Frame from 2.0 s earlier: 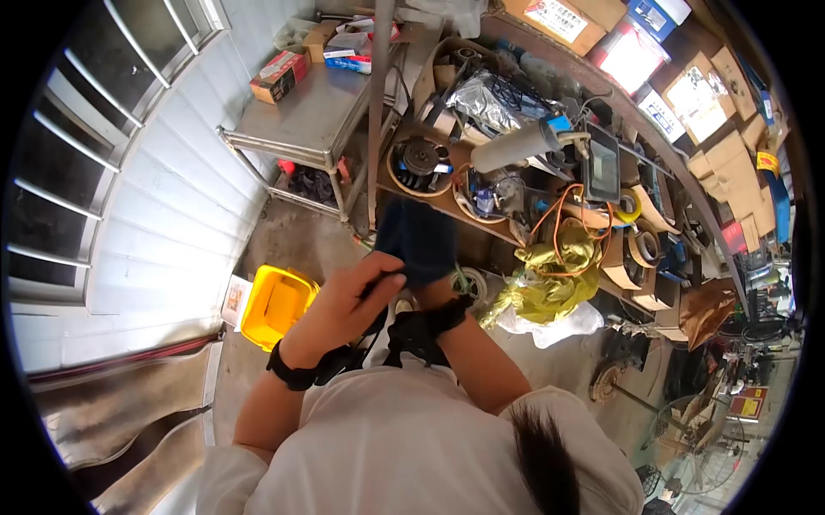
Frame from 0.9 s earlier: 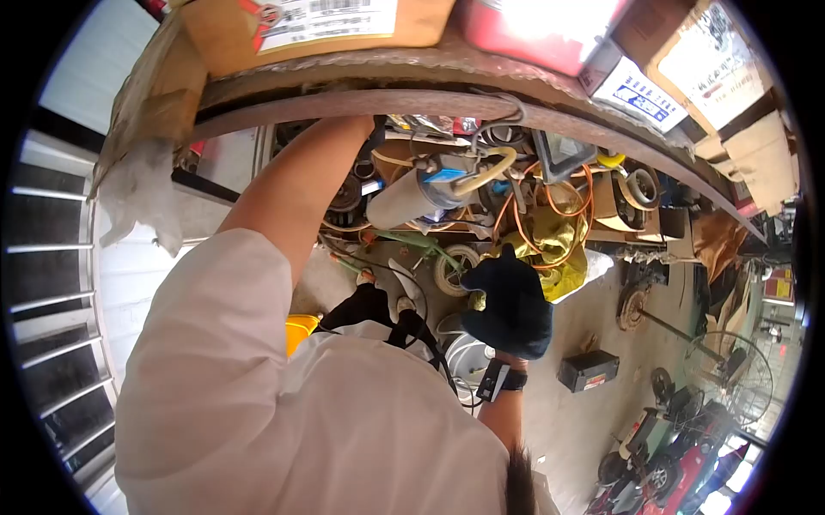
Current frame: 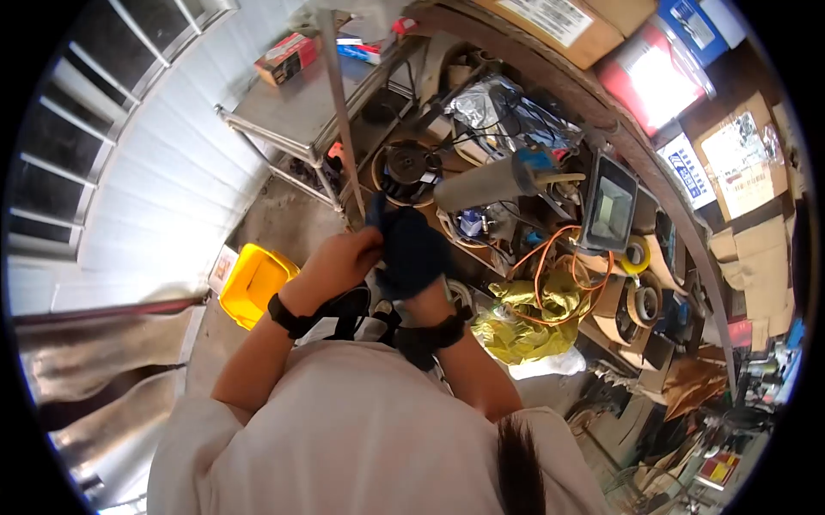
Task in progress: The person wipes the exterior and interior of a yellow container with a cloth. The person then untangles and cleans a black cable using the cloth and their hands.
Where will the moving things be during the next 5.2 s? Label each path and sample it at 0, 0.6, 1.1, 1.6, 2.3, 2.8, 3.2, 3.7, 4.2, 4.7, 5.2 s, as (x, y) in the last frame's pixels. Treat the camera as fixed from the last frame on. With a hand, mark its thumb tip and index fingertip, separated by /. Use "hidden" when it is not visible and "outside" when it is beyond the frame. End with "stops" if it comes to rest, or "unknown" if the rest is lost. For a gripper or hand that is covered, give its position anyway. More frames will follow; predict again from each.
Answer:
dark blue cloth: (410, 248) (321, 243) (121, 357) (105, 400) (116, 358) (150, 328) (167, 328) (138, 365) (154, 346) (167, 324) (184, 280)
black cable: (380, 247) (255, 309) (131, 370) (103, 395) (119, 383) (130, 375) (135, 374) (145, 388) (158, 374) (149, 371) (126, 406)
left hand: (376, 253)/(378, 243) (237, 345)/(234, 333) (150, 387)/(142, 379) (116, 400)/(117, 395) (114, 380)/(113, 375) (100, 414)/(104, 410) (92, 407)/(97, 400) (146, 388)/(142, 385) (141, 368)/(142, 365) (126, 379)/(124, 379) (98, 409)/(97, 408)
right hand: (388, 243)/(386, 228) (298, 232)/(297, 227) (105, 343)/(113, 340) (94, 390)/(97, 389) (123, 370)/(120, 369) (152, 341)/(142, 328) (174, 348)/(160, 346) (143, 382)/(136, 376) (156, 362)/(147, 359) (170, 337)/(167, 334) (172, 265)/(175, 268)

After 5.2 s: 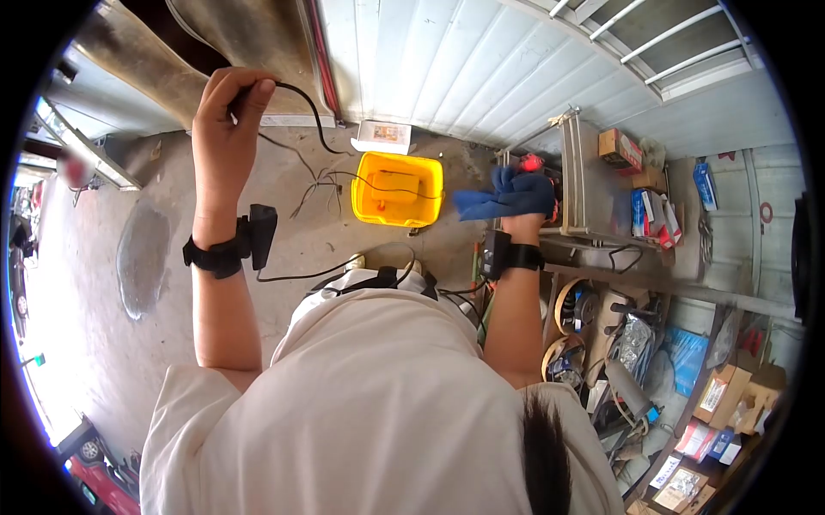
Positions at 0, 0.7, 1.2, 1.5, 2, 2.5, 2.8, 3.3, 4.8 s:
dark blue cloth: (509, 196) (455, 161) (393, 201) (394, 173) (382, 190) (481, 188) (484, 151) (476, 144) (636, 216)
black cable: (329, 161) (385, 174) (330, 165) (313, 182) (285, 152) (265, 183) (415, 120) (408, 194) (392, 141)
left hand: (272, 82)/(271, 78) (360, 102)/(360, 99) (273, 82)/(273, 78) (258, 82)/(257, 77) (143, 112)/(141, 103) (114, 144)/(110, 141) (336, 149)/(331, 135) (402, 177)/(400, 160) (339, 150)/(295, 141)
right hand: (520, 175)/(520, 183) (404, 162)/(409, 157) (390, 204)/(410, 199) (369, 186)/(380, 183) (383, 181)/(392, 170) (490, 176)/(492, 170) (500, 136)/(495, 131) (476, 128)/(475, 119) (701, 224)/(698, 198)

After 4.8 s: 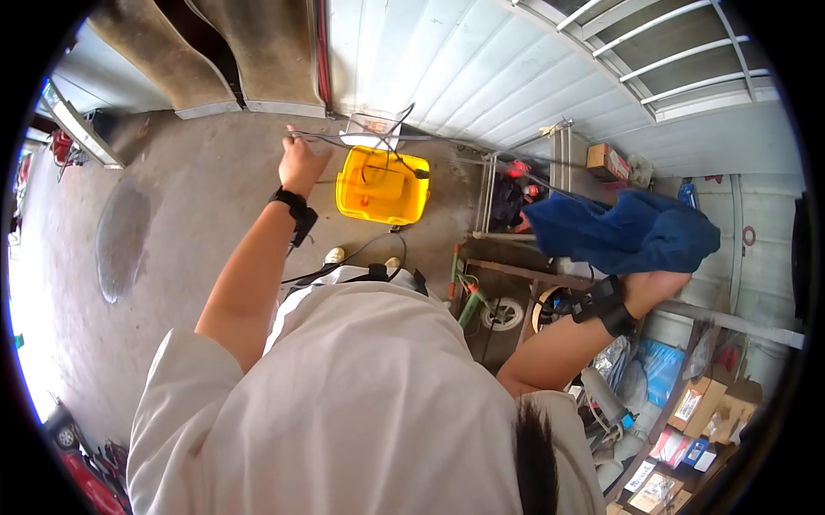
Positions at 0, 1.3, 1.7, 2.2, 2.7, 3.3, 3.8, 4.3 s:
dark blue cloth: (625, 233) (399, 205) (510, 224) (466, 213) (505, 220) (502, 234) (482, 233) (594, 207)
black cable: (393, 139) (387, 134) (308, 140) (351, 192) (450, 220) (459, 149) (430, 151) (427, 193)
left hand: (333, 143)/(289, 130) (376, 126)/(379, 104) (257, 97)/(251, 80) (359, 113)/(364, 107) (397, 166)/(397, 161) (425, 164)/(436, 170) (392, 147)/(395, 152) (408, 150)/(412, 148)
right hand: (687, 245)/(686, 221) (425, 163)/(428, 162) (544, 196)/(533, 199) (506, 174)/(499, 178) (536, 180)/(527, 178) (529, 192)/(518, 196) (485, 229)/(506, 220) (603, 229)/(595, 206)

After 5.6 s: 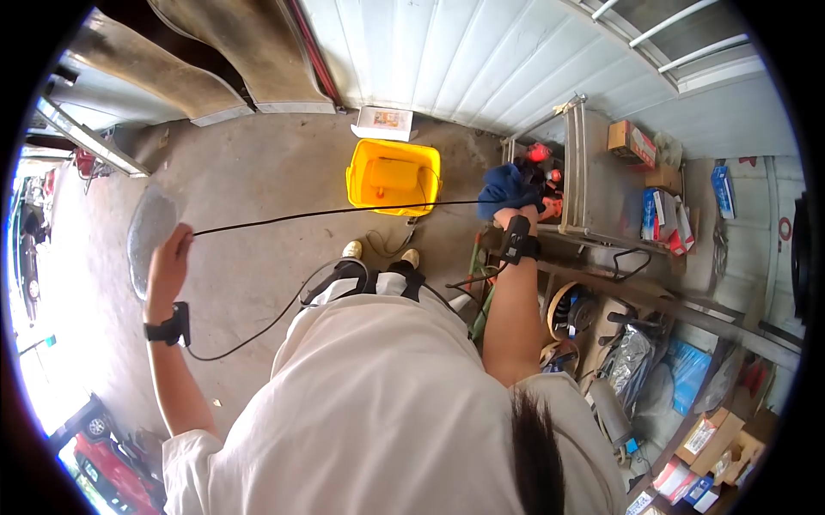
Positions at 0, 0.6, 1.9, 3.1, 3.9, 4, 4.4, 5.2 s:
dark blue cloth: (508, 189) (437, 185) (462, 179) (394, 167) (462, 185) (477, 199) (379, 181) (437, 166)
black cable: (348, 210) (381, 208) (217, 175) (306, 191) (222, 151) (178, 170) (245, 142) (327, 208)
left hand: (188, 233)/(188, 235) (356, 182)/(363, 178) (136, 192)/(138, 204) (280, 178)/(294, 203) (163, 147)/(162, 170) (131, 156)/(134, 172) (250, 141)/(257, 139) (320, 204)/(306, 219)
right hand: (517, 184)/(523, 182) (451, 168)/(451, 167) (479, 165)/(475, 155) (405, 147)/(400, 147) (484, 173)/(477, 163) (498, 188)/(497, 183) (388, 158)/(387, 156) (475, 157)/(450, 147)

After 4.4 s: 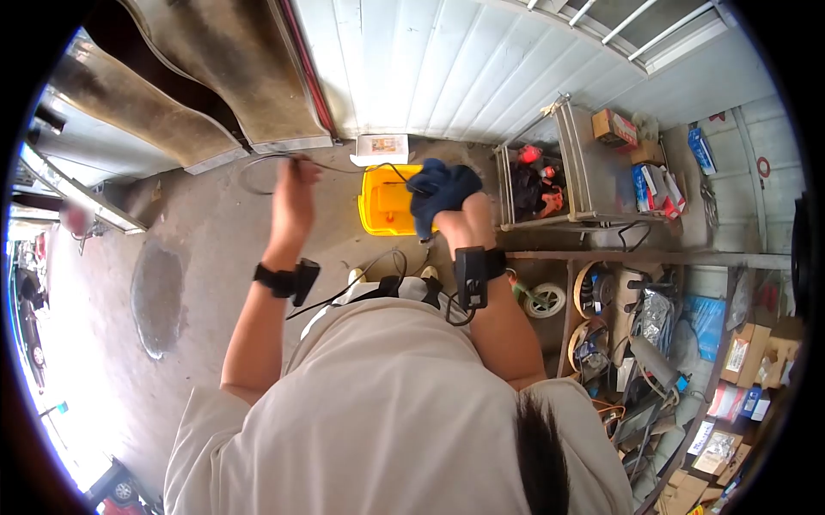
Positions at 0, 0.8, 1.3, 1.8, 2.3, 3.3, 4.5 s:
dark blue cloth: (442, 191) (487, 172) (476, 211) (463, 206) (459, 176) (505, 224) (488, 175)
black cable: (303, 165) (395, 222) (285, 160) (274, 167) (407, 220) (254, 181) (405, 222)
left hand: (305, 164)/(309, 163) (388, 219)/(374, 236) (225, 140)/(235, 159) (270, 155)/(267, 163) (399, 208)/(401, 216) (184, 179)/(193, 188) (415, 247)/(400, 250)
right hand: (448, 169)/(447, 168) (515, 161)/(498, 154) (468, 205)/(468, 197) (481, 190)/(472, 189) (486, 152)/(482, 135) (515, 216)/(505, 202) (507, 170)/(507, 157)

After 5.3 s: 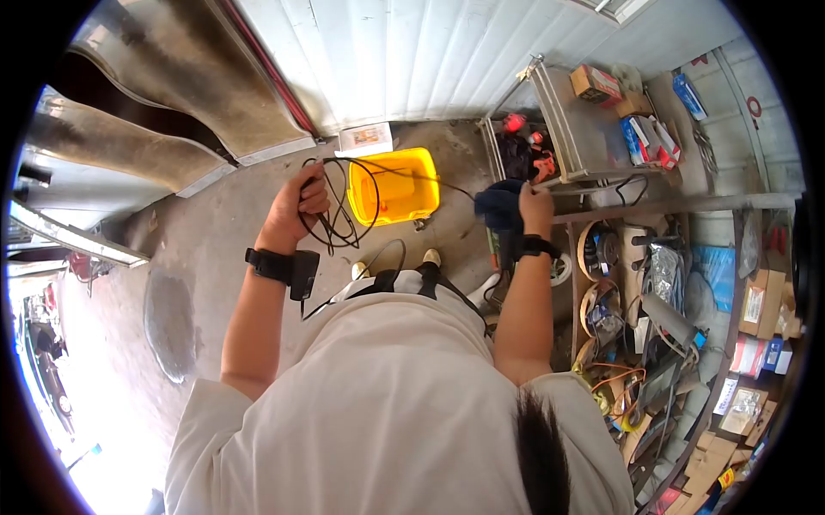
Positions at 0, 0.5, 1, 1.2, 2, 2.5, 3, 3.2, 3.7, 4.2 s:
dark blue cloth: (500, 206) (404, 185) (382, 205) (369, 191) (404, 207) (443, 166) (463, 193) (433, 189) (379, 191) (374, 191)
black cable: (342, 200) (366, 225) (349, 201) (343, 196) (377, 181) (371, 197) (343, 196) (365, 206) (338, 195) (327, 201)
left hand: (319, 163)/(314, 178) (368, 212)/(364, 205) (329, 178)/(331, 167) (320, 170)/(314, 167) (358, 175)/(352, 170) (372, 202)/(362, 187) (332, 185)/(327, 198) (350, 193)/(348, 202) (352, 192)/(344, 185) (336, 174)/(328, 177)
right hand: (521, 185)/(532, 190) (403, 215)/(394, 151) (372, 186)/(377, 175) (356, 182)/(354, 160) (391, 183)/(394, 179) (385, 199)/(398, 187) (482, 166)/(471, 158) (453, 143)/(431, 137) (374, 166)/(379, 144) (371, 154)/(369, 161)

